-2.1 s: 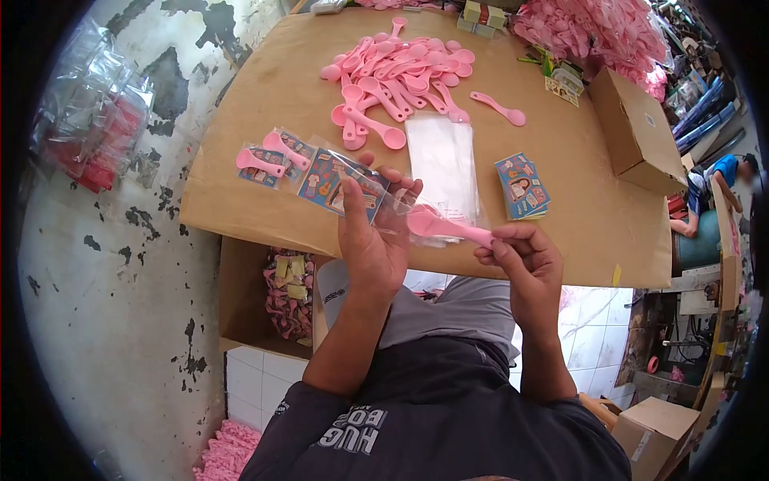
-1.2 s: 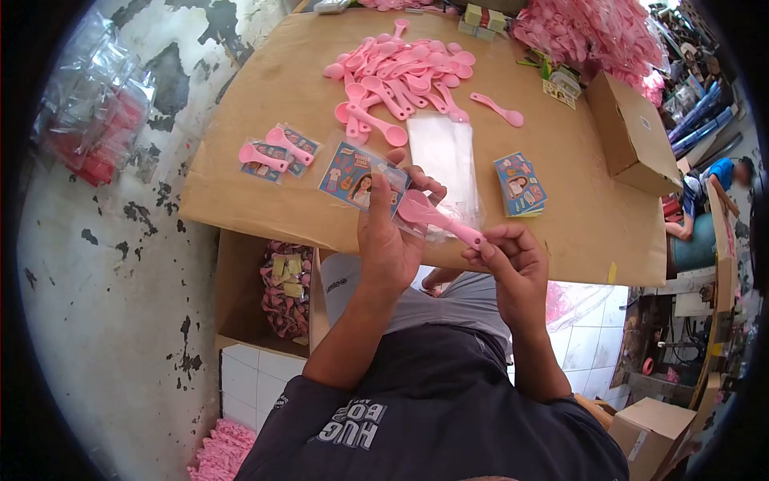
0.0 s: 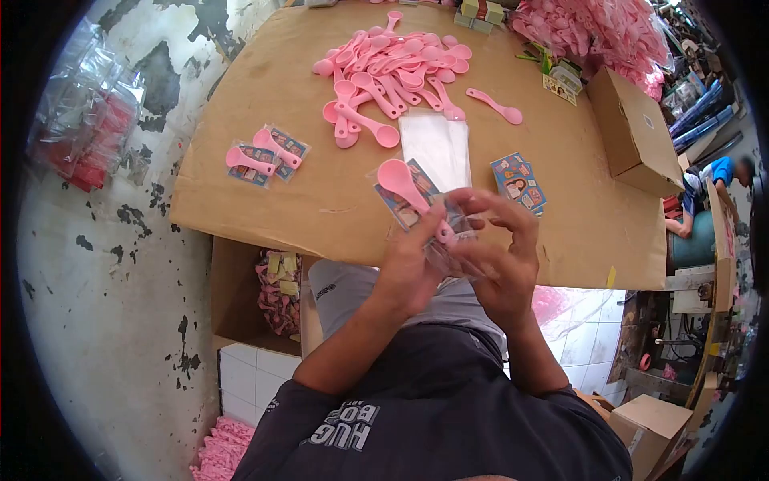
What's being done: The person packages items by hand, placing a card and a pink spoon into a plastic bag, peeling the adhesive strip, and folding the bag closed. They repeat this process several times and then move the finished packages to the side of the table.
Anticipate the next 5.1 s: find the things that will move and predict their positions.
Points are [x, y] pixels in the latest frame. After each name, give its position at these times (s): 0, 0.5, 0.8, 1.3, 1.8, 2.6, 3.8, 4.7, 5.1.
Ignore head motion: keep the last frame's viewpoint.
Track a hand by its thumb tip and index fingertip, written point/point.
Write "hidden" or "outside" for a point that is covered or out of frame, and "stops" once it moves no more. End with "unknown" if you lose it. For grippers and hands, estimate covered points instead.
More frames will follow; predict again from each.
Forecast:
pink plastic spoon: [416, 198] [423, 198] [454, 227] [472, 235] [471, 248] [468, 252] [487, 271] [468, 257] [467, 240]
clear plastic bag with blue card: [421, 210] [433, 217] [467, 249] [467, 251] [464, 262] [461, 267] [480, 282] [463, 268] [465, 259]
left hand: [433, 197]/[465, 190] [444, 200]/[478, 187] [452, 205]/[487, 198] [473, 243]/[478, 213] [472, 243]/[468, 192] [474, 256]/[467, 203] [486, 277]/[491, 222] [466, 261]/[466, 215] [469, 241]/[473, 223]
right hand: [459, 248]/[469, 222] [477, 238]/[474, 214] [479, 253]/[479, 244] [484, 237]/[496, 194] [487, 234]/[498, 209] [564, 215]/[569, 199] [538, 229]/[546, 217] [561, 197]/[564, 193] [546, 232]/[539, 233]

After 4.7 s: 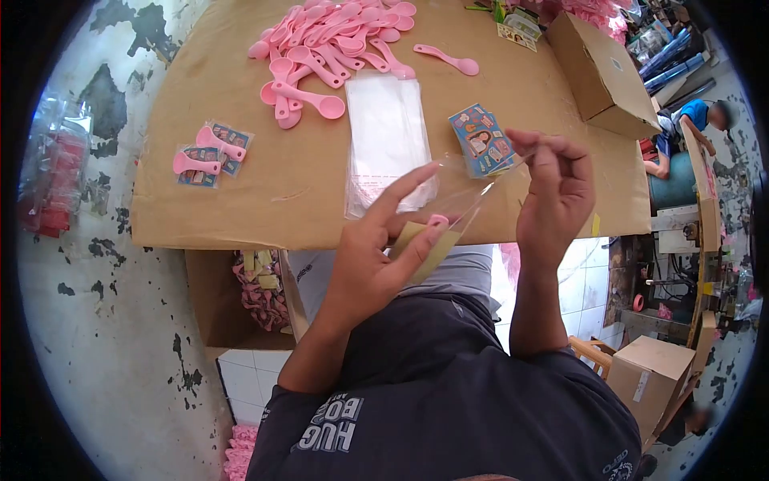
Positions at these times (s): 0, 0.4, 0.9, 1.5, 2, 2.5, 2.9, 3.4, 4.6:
pink plastic spoon: [436, 225] [430, 207] [449, 203] [455, 212] [452, 204] [451, 201] [404, 208] [221, 146] [223, 142]
clear plastic bag with blue card: [433, 238] [431, 228] [445, 233] [453, 255] [450, 243] [451, 222] [406, 206] [224, 143] [229, 140]
left hand: [434, 230]/[426, 178] [433, 207]/[435, 186] [432, 205]/[437, 184] [419, 216]/[429, 214] [434, 220]/[425, 200] [451, 240]/[455, 206] [405, 216]/[412, 179] [196, 163]/[207, 134] [219, 156]/[186, 130]
right hand: [532, 145]/[535, 140] [520, 186]/[513, 187] [486, 198]/[474, 193] [490, 226]/[480, 223] [477, 224]/[476, 210] [474, 234]/[502, 168] [517, 180]/[524, 162] [542, 156]/[556, 135] [548, 145]/[561, 130]

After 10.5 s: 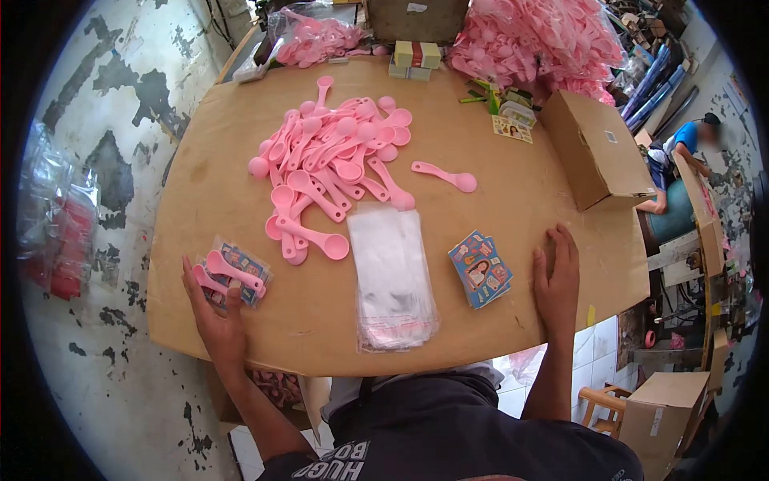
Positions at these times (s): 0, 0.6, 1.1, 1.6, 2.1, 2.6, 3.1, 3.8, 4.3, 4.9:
pink plastic spoon: [446, 176] [446, 176] [446, 176] [446, 176] [446, 176] [442, 173] [413, 131] hidden hidden hidden
bagged pink spoon with card: [214, 285] [226, 288] [227, 287] [232, 286] [223, 278] [215, 274] stops
left hand: [235, 282]/[186, 256] [251, 274]/[208, 248] [249, 273]/[209, 247] [255, 276]/[212, 247] [245, 285]/[206, 241] [225, 288]/[192, 249] [222, 290]/[189, 251] [219, 289]/[186, 252] [216, 287]/[187, 249] unknown
right hand: [543, 250]/[554, 230] [543, 247]/[553, 228] [542, 246]/[552, 227] [533, 248]/[548, 219] [531, 250]/[547, 211] [450, 183]/[446, 158] [430, 142]/[423, 127] [268, 234]/[256, 189] [267, 108]/[282, 76] [250, 162]/[245, 134]

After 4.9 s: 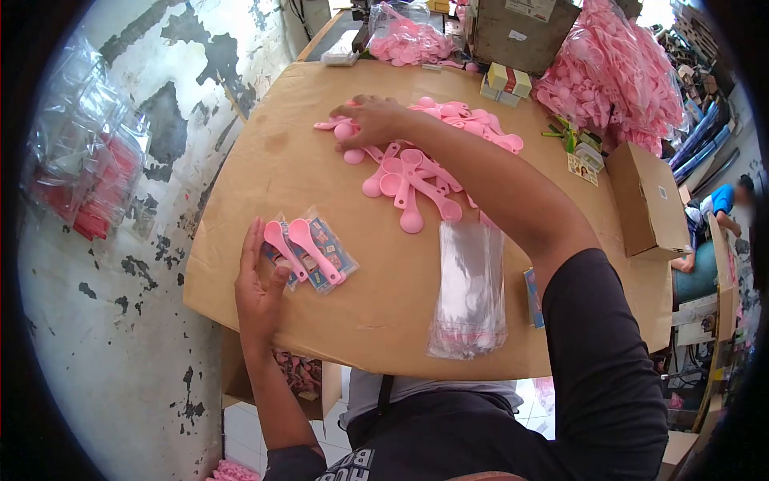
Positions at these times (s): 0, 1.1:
pile of pink spoons: [423, 150] [460, 172]
right hand: [341, 145]/[335, 116] [497, 263]/[502, 250]

